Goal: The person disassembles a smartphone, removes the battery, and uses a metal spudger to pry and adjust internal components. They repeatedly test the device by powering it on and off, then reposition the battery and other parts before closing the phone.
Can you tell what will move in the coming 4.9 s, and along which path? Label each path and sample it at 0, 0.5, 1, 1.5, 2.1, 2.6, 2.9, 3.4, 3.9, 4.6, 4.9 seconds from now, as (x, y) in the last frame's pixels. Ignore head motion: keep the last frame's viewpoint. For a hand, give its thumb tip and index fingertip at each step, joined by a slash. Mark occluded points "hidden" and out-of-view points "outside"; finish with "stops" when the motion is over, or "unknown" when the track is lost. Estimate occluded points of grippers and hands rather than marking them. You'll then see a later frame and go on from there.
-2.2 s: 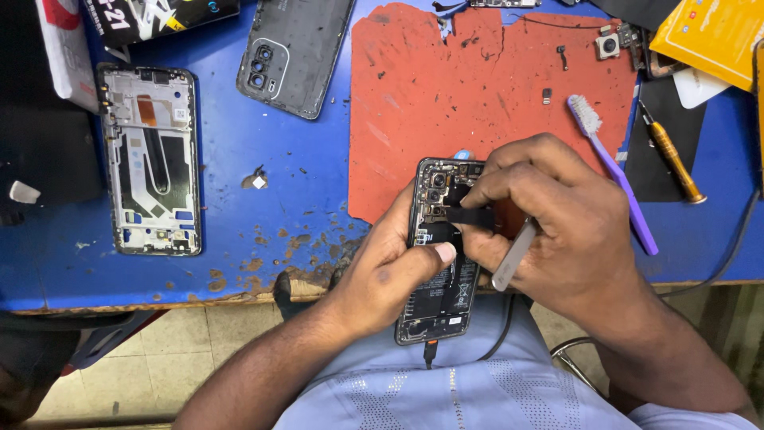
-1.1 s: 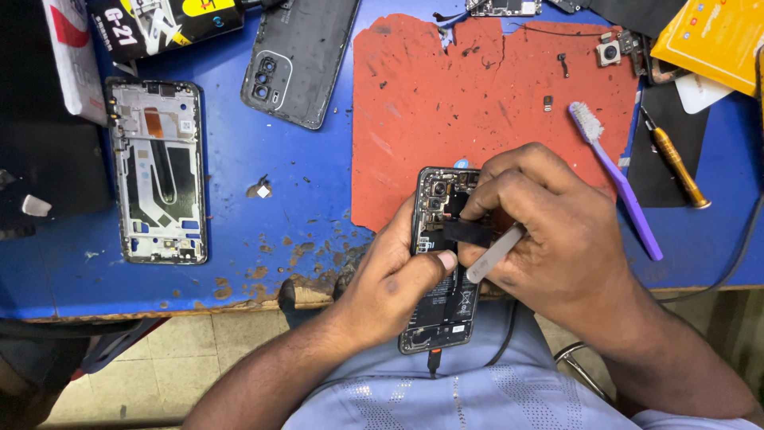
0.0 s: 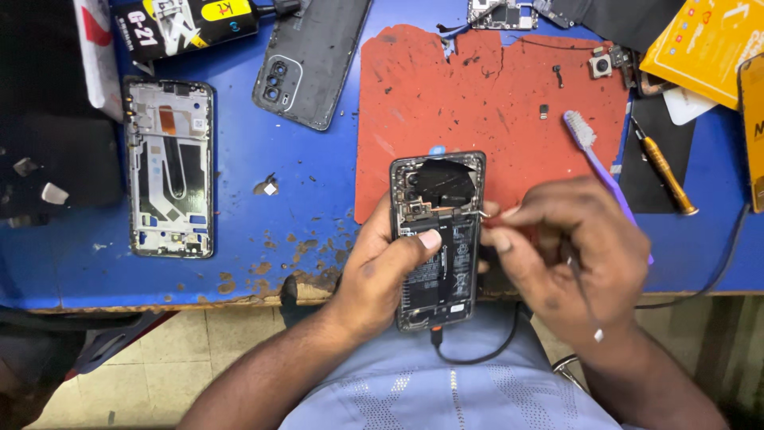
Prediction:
opened black smartphone: (437, 241) (416, 223) (429, 240) (445, 245) (438, 244) (440, 246) (436, 241) (446, 244) (436, 243) (435, 253) (437, 253)
metal tweezers: (581, 287) (557, 181) (545, 190) stops
left hand: (430, 235)/(454, 187) (416, 224)/(439, 163) (431, 239)/(456, 184) (442, 251)/(455, 181) (434, 245)/(447, 181) (434, 238)/(447, 173) (419, 238)/(438, 171) (432, 238)/(451, 207) (416, 235)/(443, 202) (420, 253)/(442, 193) (413, 259)/(442, 194)
right hand: (499, 226)/(518, 213) (543, 185)/(564, 170) (534, 189)/(554, 172) (494, 230)/(487, 215) (477, 231)/(478, 220) (475, 234)/(478, 229) (459, 246)/(471, 239) (465, 233)/(495, 234) (460, 249)/(465, 243) (469, 243)/(476, 235) (475, 258)/(445, 229)

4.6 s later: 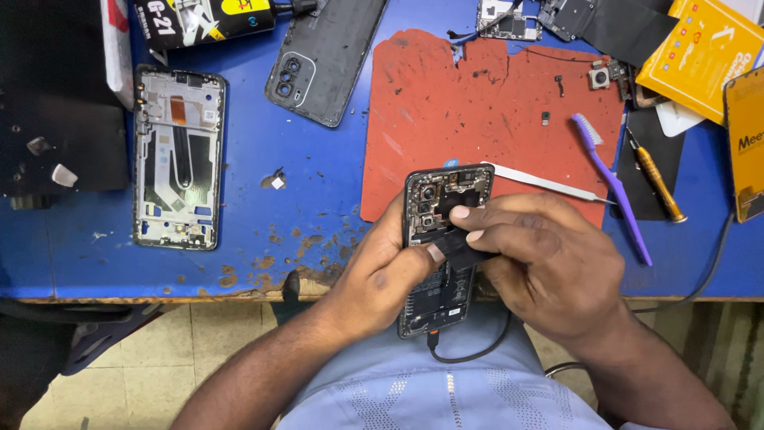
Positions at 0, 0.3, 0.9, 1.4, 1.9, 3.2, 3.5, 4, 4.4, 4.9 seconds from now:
left hand: (429, 250)/(451, 193) (422, 256)/(451, 194) (417, 258)/(445, 196) (439, 222)/(456, 209) (435, 211)/(443, 197) (456, 233)/(447, 149) (459, 235)/(457, 154) (460, 237)/(448, 151) (454, 231)/(445, 146) (436, 214)/(426, 138)
right hand: (477, 241)/(487, 231) (483, 255)/(459, 224) (461, 259)/(438, 222) (446, 261)/(435, 239) (520, 254)/(491, 245) (477, 219)/(473, 187) (475, 218)/(474, 186) (465, 215)/(470, 188) (460, 208)/(461, 171) (465, 243)/(482, 225)

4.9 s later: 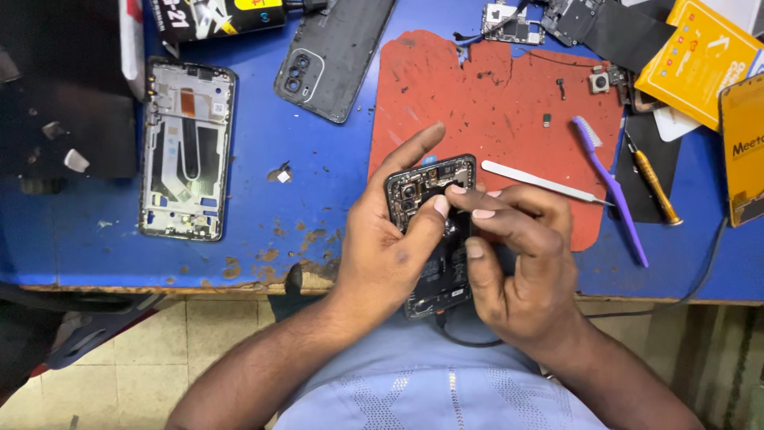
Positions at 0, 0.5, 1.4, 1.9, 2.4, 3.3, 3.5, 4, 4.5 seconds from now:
opened black smartphone: (434, 236) (442, 223) (502, 205) (500, 204) (528, 198) (509, 216) (504, 206) (487, 195) (481, 187)
left hand: (441, 204)/(433, 131) (379, 192)/(419, 120) (496, 255)/(426, 99) (530, 232)/(451, 96) (484, 181)/(482, 86) (470, 165)/(471, 152) (463, 156)/(464, 147) (436, 139)/(441, 141) (437, 128)/(439, 121)
right hand: (469, 233)/(487, 213) (409, 305)/(461, 214) (548, 251)/(534, 177) (539, 257)/(535, 198) (596, 236)/(523, 169) (571, 262)/(535, 166) (532, 273)/(531, 157) (515, 254)/(514, 153) (516, 241)/(486, 176)

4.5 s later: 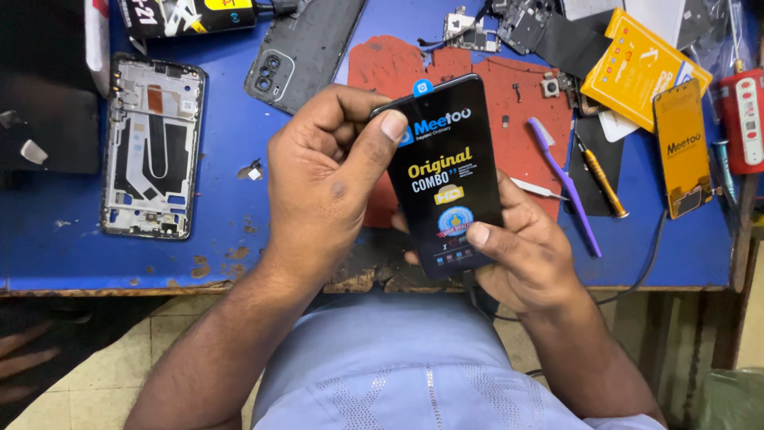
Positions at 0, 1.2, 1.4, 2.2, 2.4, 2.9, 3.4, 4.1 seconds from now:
opened black smartphone: (443, 178) (421, 204) stops
metal tweezers: (518, 184) (518, 184) (518, 184) (593, 140) (539, 154) (516, 187) (510, 195) (501, 211)
left hand: (396, 120)/(398, 114) (376, 230)/(379, 194) (387, 240)/(378, 196) (390, 234)/(380, 203) (386, 229)/(380, 202) (385, 235)/(380, 211) (382, 227)/(379, 201) (379, 237)/(383, 195)
right hand: (478, 227)/(448, 169) (454, 248)/(425, 212) (448, 252)/(421, 211) (556, 150)/(557, 135) (505, 155)/(519, 144) (453, 186)/(478, 159) (446, 192)/(467, 167) (439, 196)/(458, 175)

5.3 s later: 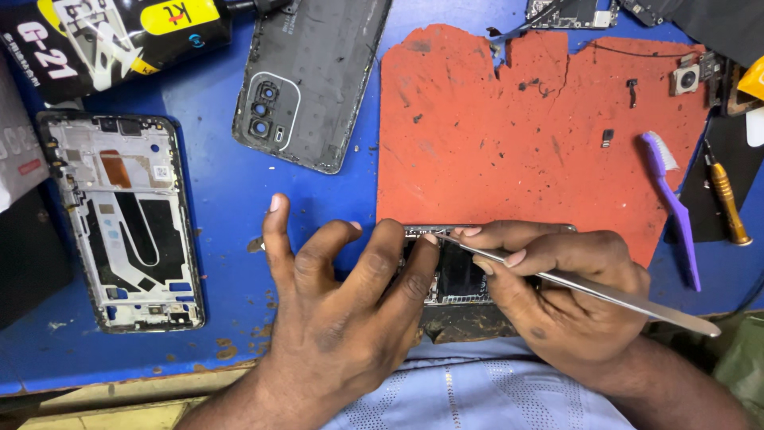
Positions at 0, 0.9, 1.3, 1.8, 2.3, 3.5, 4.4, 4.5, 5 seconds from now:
metal tweezers: (575, 283) (587, 283) (580, 284) (578, 284) (600, 271) (585, 285) (583, 294) stops
right hand: (493, 262)/(524, 247) (495, 266)/(533, 254) (494, 267)/(527, 251) (492, 266)/(521, 250) (510, 252)/(561, 242) (493, 269)/(529, 259) stops

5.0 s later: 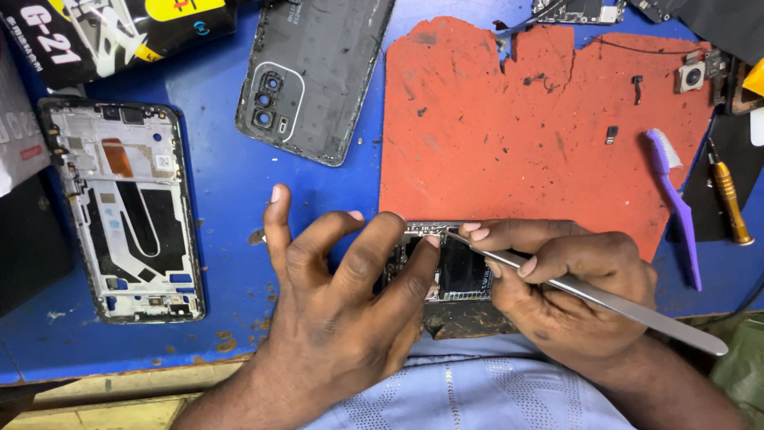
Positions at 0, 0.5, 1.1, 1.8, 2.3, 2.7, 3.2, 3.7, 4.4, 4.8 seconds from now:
metal tweezers: (585, 290) (580, 291) (577, 293) (578, 293) (588, 290) (583, 288) (585, 288) (583, 288) (596, 278) (587, 284)
right hand: (494, 267)/(534, 258) (490, 268)/(535, 254) (488, 271)/(533, 259) (487, 267)/(535, 256) (493, 267)/(530, 257) (488, 264)/(531, 255) (488, 264)/(535, 252) (492, 267)/(535, 255) (503, 262)/(548, 246) (493, 261)/(542, 259)

